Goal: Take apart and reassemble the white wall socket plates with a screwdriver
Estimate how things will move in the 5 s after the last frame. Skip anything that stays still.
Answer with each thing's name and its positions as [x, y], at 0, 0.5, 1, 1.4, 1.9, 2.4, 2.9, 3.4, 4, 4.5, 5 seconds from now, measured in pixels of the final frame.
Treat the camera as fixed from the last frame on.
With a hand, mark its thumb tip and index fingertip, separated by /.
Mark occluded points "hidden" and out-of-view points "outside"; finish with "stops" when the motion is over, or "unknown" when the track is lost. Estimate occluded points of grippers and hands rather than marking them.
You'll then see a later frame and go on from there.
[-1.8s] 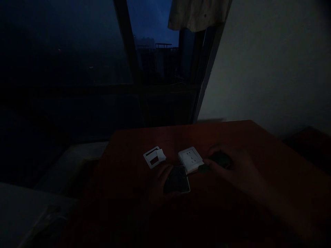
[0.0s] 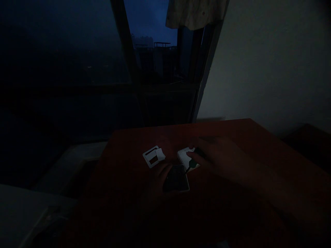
right hand: [193, 153]/[192, 151] [190, 163]/[184, 152] [189, 160]/[186, 150] [193, 159]/[188, 151] [189, 155]/[192, 149] [191, 151]/[193, 147] [194, 155]/[191, 148] [198, 164]/[188, 155] [191, 151]/[189, 148] [194, 157]/[185, 147] [194, 157]/[188, 148]

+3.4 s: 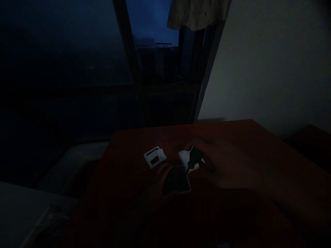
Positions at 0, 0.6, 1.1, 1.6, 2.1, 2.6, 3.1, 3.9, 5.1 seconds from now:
green-handled screwdriver: [192, 162] [192, 162] [193, 159] [193, 159] [193, 159] [195, 158] [188, 154] [182, 158] [178, 158]
right hand: [199, 164]/[189, 156] [192, 152]/[190, 149] [195, 157]/[186, 148] [195, 158]/[189, 149] [193, 152]/[195, 146] [196, 151]/[194, 143] [186, 158]/[183, 150] [177, 161]/[178, 154] [174, 160]/[173, 153]

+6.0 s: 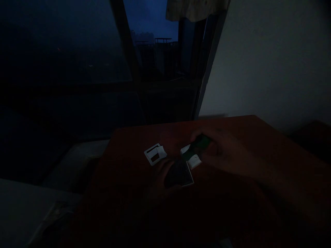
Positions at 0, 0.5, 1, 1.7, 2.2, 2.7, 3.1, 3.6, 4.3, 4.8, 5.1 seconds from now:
green-handled screwdriver: [191, 151] [221, 158] [219, 161] [216, 160] [215, 160] [207, 158] [198, 156] [191, 158] [180, 159] [182, 157] [185, 157]
left hand: [180, 187]/[175, 162] [186, 170]/[188, 170] [184, 169]/[183, 171] [184, 172]/[185, 172] [158, 165]/[161, 164] [124, 182]/[130, 178] [161, 180]/[164, 173] [178, 187]/[175, 163] [180, 188]/[175, 164] [177, 187]/[177, 170] [175, 188]/[176, 173]
right hand: [200, 152]/[192, 145] [232, 152]/[230, 147] [229, 155]/[226, 151] [225, 156]/[223, 151] [225, 154]/[222, 150] [216, 152]/[214, 147] [204, 153]/[201, 148] [199, 154]/[194, 150] [184, 165]/[173, 154] [185, 160]/[179, 151] [188, 160]/[181, 157]

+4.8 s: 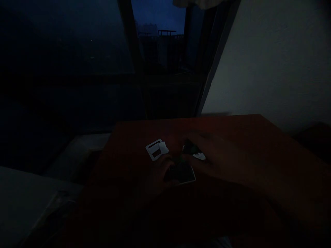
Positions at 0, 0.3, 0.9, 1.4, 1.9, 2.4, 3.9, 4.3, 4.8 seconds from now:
green-handled screwdriver: [186, 154] [189, 153] [201, 157] [203, 159] [202, 158] [203, 158] [211, 161] [208, 155] [204, 166]
left hand: [178, 182]/[178, 166] [176, 183]/[177, 169] [175, 185]/[176, 171] [176, 184]/[174, 172] [173, 174]/[171, 173] [173, 170]/[174, 171] unknown
right hand: [188, 156]/[182, 147] [192, 157]/[185, 153] [206, 155]/[199, 150] [208, 157]/[201, 151] [208, 156]/[201, 150] [208, 156]/[202, 150] [219, 156]/[216, 154] [222, 160]/[219, 158] [208, 172]/[202, 167]

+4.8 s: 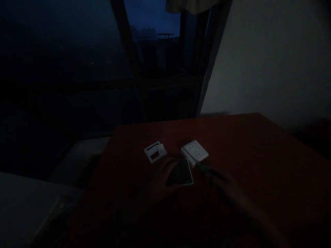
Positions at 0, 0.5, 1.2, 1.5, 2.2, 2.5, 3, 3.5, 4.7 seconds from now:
green-handled screwdriver: [203, 167] [201, 168] [201, 170] [192, 169] [191, 166] [190, 168] [190, 168] [198, 166] [197, 166]
dark square switch module: [179, 172] [180, 174] [165, 175] [152, 184] [154, 181] stops
off-white socket back box: [181, 174] [181, 174] [181, 174] [181, 174] [181, 174] [181, 174] [179, 172] [180, 171] [126, 139]
left hand: [180, 186]/[179, 163] [182, 194]/[181, 166] [165, 187]/[165, 161] [150, 194]/[153, 171] [155, 167]/[157, 154] [154, 155]/[154, 145] [180, 188]/[183, 162] [181, 187]/[181, 162] [128, 140]/[123, 134]
right hand: [207, 173]/[201, 168] [205, 174]/[200, 170] [201, 177]/[198, 171] [191, 175]/[189, 170] [192, 175]/[188, 165] [192, 176]/[187, 165] [192, 176]/[188, 166] [196, 174]/[193, 168] [195, 173]/[192, 170]

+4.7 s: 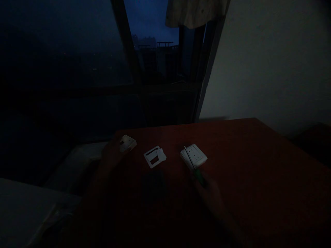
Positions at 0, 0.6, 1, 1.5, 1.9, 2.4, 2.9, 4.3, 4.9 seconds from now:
green-handled screwdriver: [196, 171] [194, 172] [194, 172] [193, 172] [194, 172] [193, 172] [193, 172] [185, 172] [184, 171]
dark square switch module: [154, 187] [158, 187] [177, 181] [174, 180] [174, 180] [174, 180] [173, 179] [177, 182] [177, 182]
small white switch rocker: [161, 155] [161, 155] [161, 155] [162, 155] [164, 157] [178, 179] [177, 178] [180, 182] [181, 182]
left hand: [128, 145]/[123, 139] [168, 200]/[168, 173] [186, 195]/[182, 168] [163, 160]/[164, 146] [168, 165]/[169, 150] [182, 189]/[182, 169] [176, 183]/[176, 166] [179, 180]/[181, 170] [178, 179]/[180, 170]
right hand: [194, 179]/[191, 176] [193, 180]/[190, 177] [193, 181]/[190, 178] [193, 179]/[190, 178] [193, 180]/[190, 178] [193, 180]/[189, 178] [193, 179]/[190, 179] [183, 178]/[182, 168] [183, 175]/[182, 168]

